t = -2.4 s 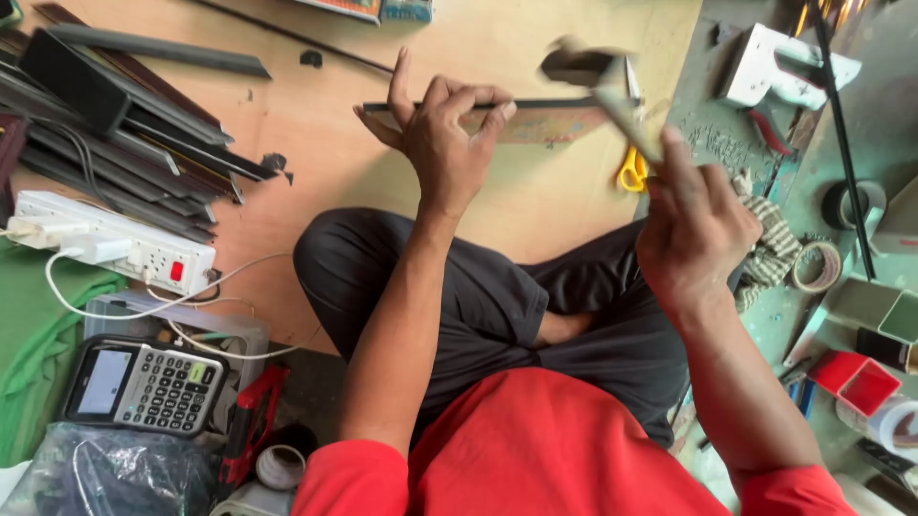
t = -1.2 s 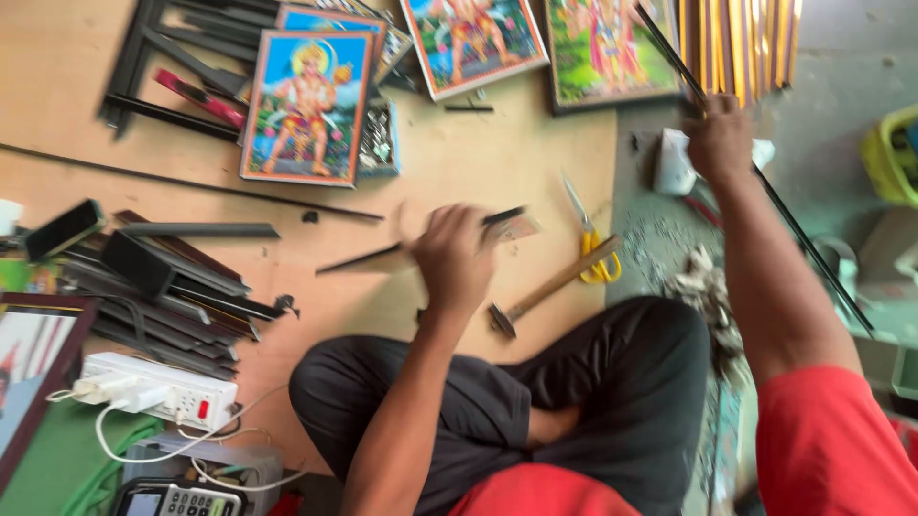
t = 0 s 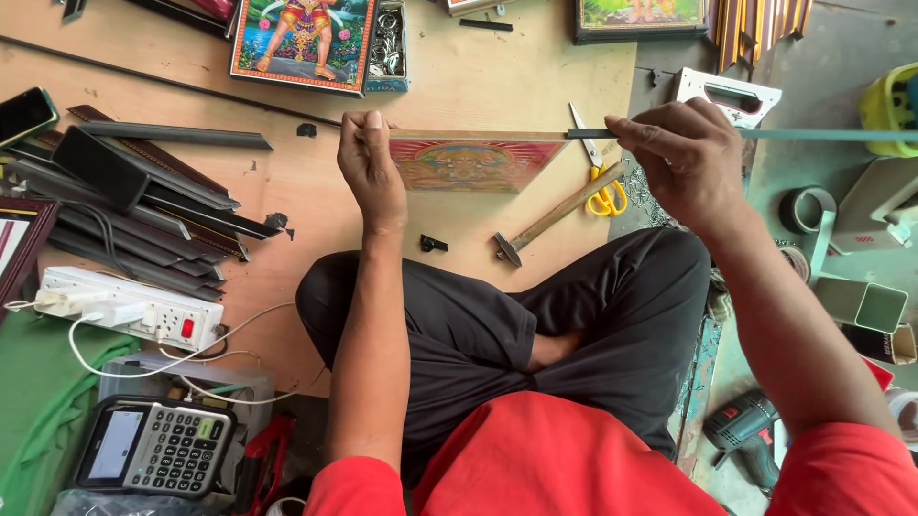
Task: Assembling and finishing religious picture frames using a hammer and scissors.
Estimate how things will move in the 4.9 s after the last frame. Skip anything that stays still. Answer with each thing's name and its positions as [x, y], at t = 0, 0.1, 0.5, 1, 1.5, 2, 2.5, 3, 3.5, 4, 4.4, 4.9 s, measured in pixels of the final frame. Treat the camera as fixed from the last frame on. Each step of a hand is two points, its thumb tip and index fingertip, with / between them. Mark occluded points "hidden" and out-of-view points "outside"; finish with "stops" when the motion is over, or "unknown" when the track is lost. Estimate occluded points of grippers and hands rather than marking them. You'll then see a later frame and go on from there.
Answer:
yellow-handled scissors: [598, 169] [598, 169] [598, 169] [598, 169] [598, 169] [598, 169] [598, 169] [613, 168] [610, 223] [640, 154] [602, 155] [602, 155]
colourful deity picture board: [473, 159] [474, 159] [465, 164] [463, 171] [487, 162] [495, 155] [492, 149] [493, 153] [495, 158] [502, 157] [519, 160] [516, 152]
long black edging strip: [760, 135] [758, 136] [728, 150] [615, 135] [694, 125] [719, 123] [730, 113] [752, 111] [715, 126] hidden hidden hidden
left hand: [370, 116]/[385, 140] [371, 117]/[388, 139] [373, 120]/[389, 121] [412, 121]/[417, 114] [417, 121]/[367, 84] [592, 137]/[607, 109] [605, 130]/[611, 114] [604, 130]/[601, 121] [612, 120]/[605, 121] [593, 118]/[616, 90] [583, 114]/[604, 60] [508, 141]/[504, 130]
right hand: [621, 138]/[609, 125] [620, 138]/[607, 126] [597, 139]/[587, 125] [438, 138]/[425, 128] [581, 122]/[567, 116] [582, 189]/[575, 176] [570, 225]/[561, 213] [609, 186]/[605, 188] [595, 280]/[589, 251] [615, 197]/[618, 185] [627, 137]/[630, 101] [609, 134]/[609, 116]

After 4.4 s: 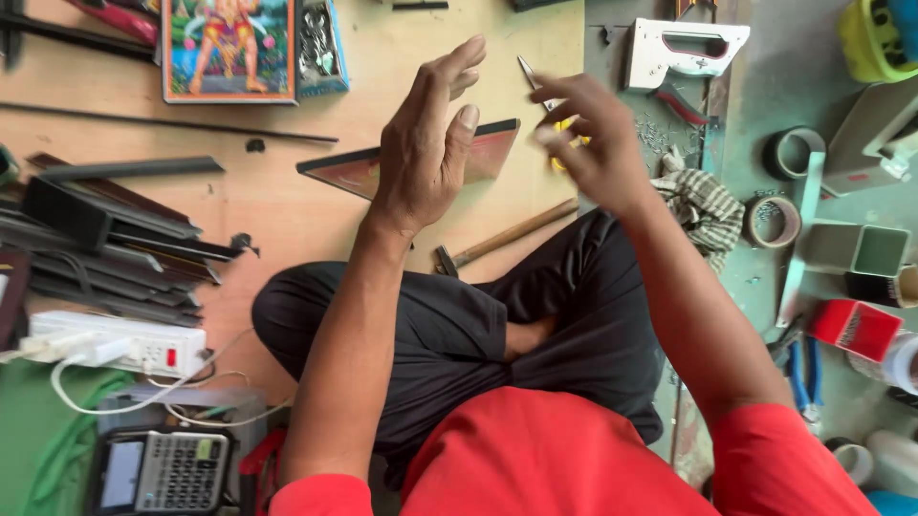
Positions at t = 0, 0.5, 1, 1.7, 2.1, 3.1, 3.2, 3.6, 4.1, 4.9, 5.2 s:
wooden-handled hammer: [506, 235] [506, 235] [506, 235] [506, 235] [506, 235] [506, 235] [468, 249] [547, 195] [493, 139] [509, 189] [515, 221]
colourful deity picture board: [413, 162] [427, 148] [421, 162] [419, 162] [406, 165] [415, 166] [414, 160] [414, 158] [411, 156] [420, 150] [406, 140]
left hand: [472, 105]/[479, 45] [417, 138]/[410, 127] [406, 150]/[397, 139] [410, 148]/[400, 134] [402, 147]/[396, 134] [407, 147]/[398, 143] [405, 146]/[394, 143] [408, 144]/[398, 141] [407, 144]/[396, 141] [401, 136]/[395, 126] [454, 126]/[435, 108]
right hand: [542, 117]/[540, 78] [530, 114]/[527, 95] [616, 153]/[618, 147] [621, 104]/[629, 113] [404, 125]/[422, 133] [495, 243]/[483, 228] [492, 242]/[484, 232] [549, 240]/[537, 209] [526, 175]/[501, 131] [556, 213]/[524, 186] [604, 143]/[590, 132]

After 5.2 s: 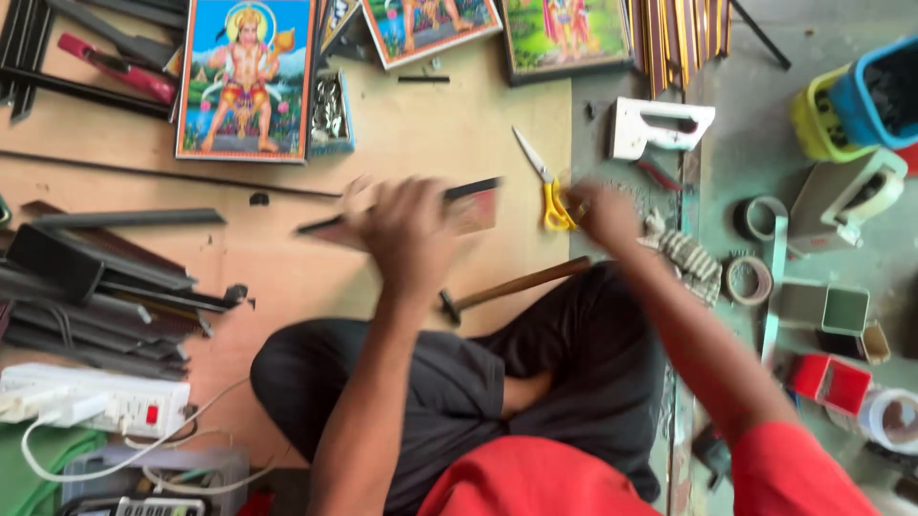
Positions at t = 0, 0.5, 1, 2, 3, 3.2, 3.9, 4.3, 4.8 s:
colourful deity picture board: [409, 215] [389, 220] [442, 217] [426, 246] [448, 249] [452, 246] [401, 246] [413, 251] [409, 245]
long black edging strip: [759, 32] outside [687, 12] [652, 268] [540, 216] [540, 216] [490, 197] [511, 203] [497, 198]
left hand: [453, 203]/[437, 188] [303, 230]/[298, 237] [323, 214]/[328, 222] [313, 227]/[325, 229] [317, 253]/[339, 209] [318, 242]/[347, 209] [266, 252]/[261, 232] [514, 212]/[528, 187] [511, 213]/[510, 200]
right hand: [584, 213]/[571, 203] [723, 26]/outside unknown

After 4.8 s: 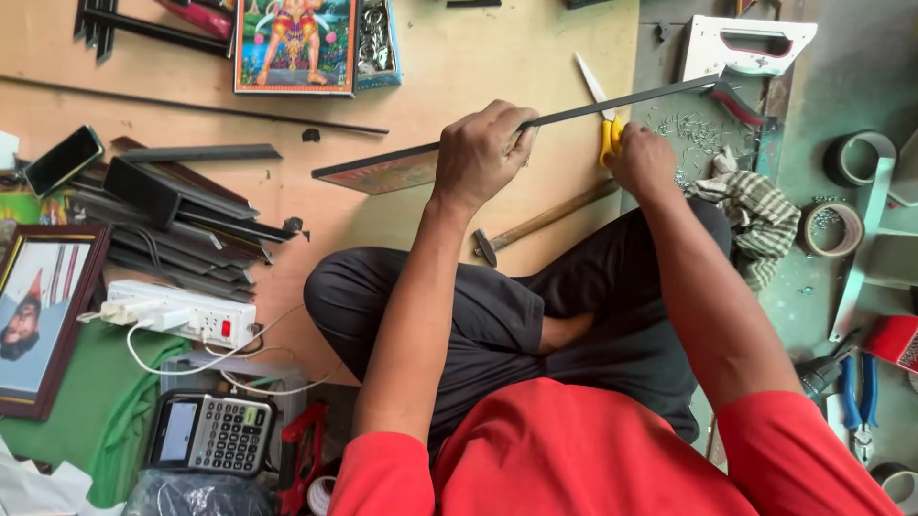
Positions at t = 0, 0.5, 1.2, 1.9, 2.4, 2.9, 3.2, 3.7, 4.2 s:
yellow-handled scissors: [608, 122] [569, 246] [594, 157] [587, 144] stops
long black edging strip: [534, 122] [542, 110] [583, 70] [636, 19] stops
left hand: [530, 129]/[529, 115] [525, 116]/[522, 115] [512, 118]/[520, 105] [444, 151]/[438, 140] [416, 150]/[409, 141] [416, 151]/[413, 142] [415, 150]/[404, 135] [410, 150]/[406, 143] [418, 154]/[412, 148]
right hand: [605, 158]/[623, 141] [566, 275]/[562, 260] [580, 206]/[581, 194] [524, 130]/[516, 119] [637, 154]/[661, 137] [651, 126]/[659, 124] [633, 92]/[629, 94] [411, 137]/[412, 133] [414, 149]/[405, 141]

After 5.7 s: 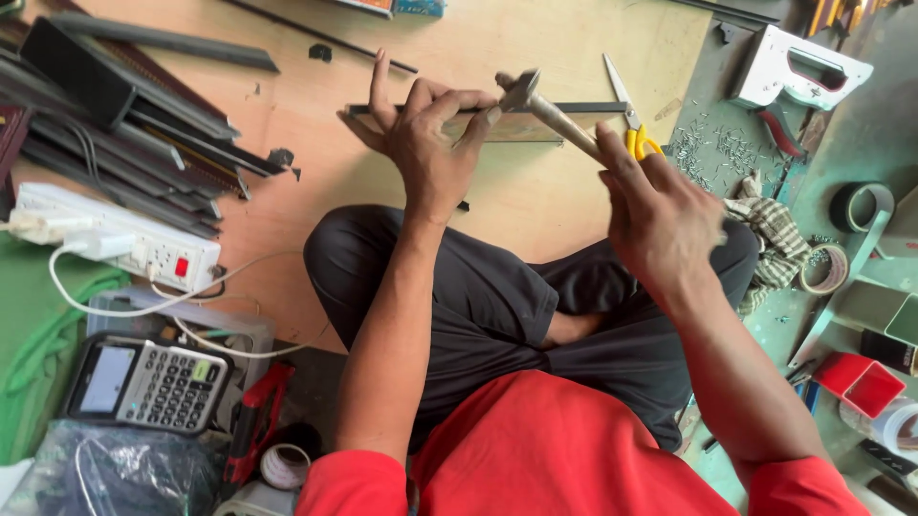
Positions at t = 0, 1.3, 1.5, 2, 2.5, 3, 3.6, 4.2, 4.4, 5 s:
wooden-handled hammer: [577, 136] [570, 197] stops
colourful deity picture board: [495, 123] [459, 105] [509, 97] [495, 101] [506, 120] [500, 119] [499, 117] [501, 113] [530, 110] [535, 112]
long black edging strip: [724, 10] [724, 10] [706, 6] [730, 37] [732, 101] [595, 79] [530, 85] [505, 86] [534, 83] [542, 83]
left hand: [500, 112]/[493, 114] [545, 108]/[528, 97] [466, 87]/[444, 73] [400, 78]/[403, 75] [411, 91]/[425, 88] [410, 100]/[397, 46] [419, 81]/[418, 80] [440, 86]/[418, 78] [497, 84]/[494, 62] [516, 92]/[509, 75]
right hand: [609, 181]/[611, 134] [651, 73]/[650, 57] [722, 18]/outside [756, 21]/[738, 7] [730, 102]/[707, 83] [578, 87]/[558, 76] [531, 98]/[529, 64] [610, 78]/[599, 82] [615, 79]/[604, 84] [665, 161]/[683, 149]

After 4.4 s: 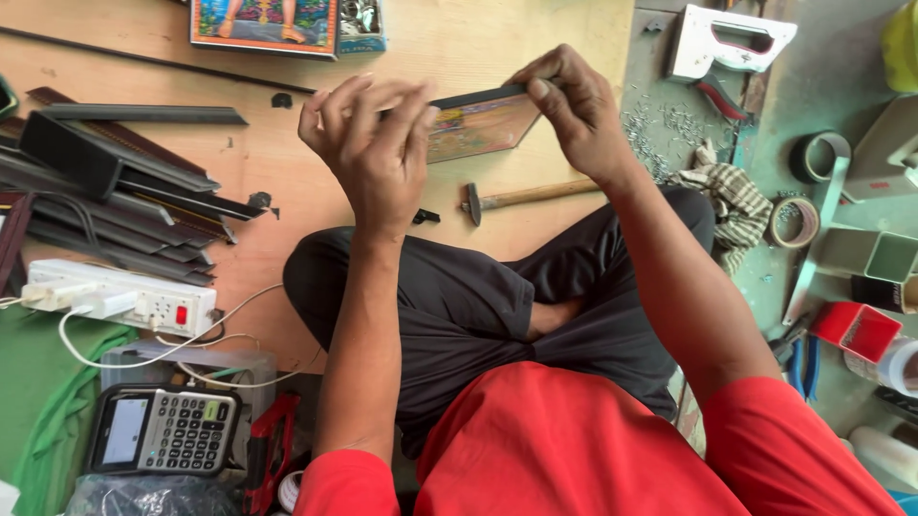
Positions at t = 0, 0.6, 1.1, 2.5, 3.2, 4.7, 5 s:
wooden-handled hammer: [534, 193] [534, 193] [534, 193] [534, 193] [535, 197] [544, 119] [549, 180]
colourful deity picture board: [462, 123] [465, 125] [463, 128] [431, 136] [456, 130] [455, 127] outside
long black edging strip: [459, 99] [465, 98] [459, 99] [419, 120] [452, 112] [444, 107] hidden
left hand: [424, 106]/[416, 88] [445, 110]/[435, 96] [445, 107]/[433, 89] [452, 118]/[443, 114] [450, 114]/[438, 111] [429, 113]/[428, 99] [248, 15]/[244, 15]
right hand: [534, 83]/[528, 89] [626, 147]/[641, 132] [649, 124]/[651, 123] [455, 121]/[443, 110] [544, 212]/[534, 191] [585, 147]/[568, 109] [556, 192]/[553, 174]

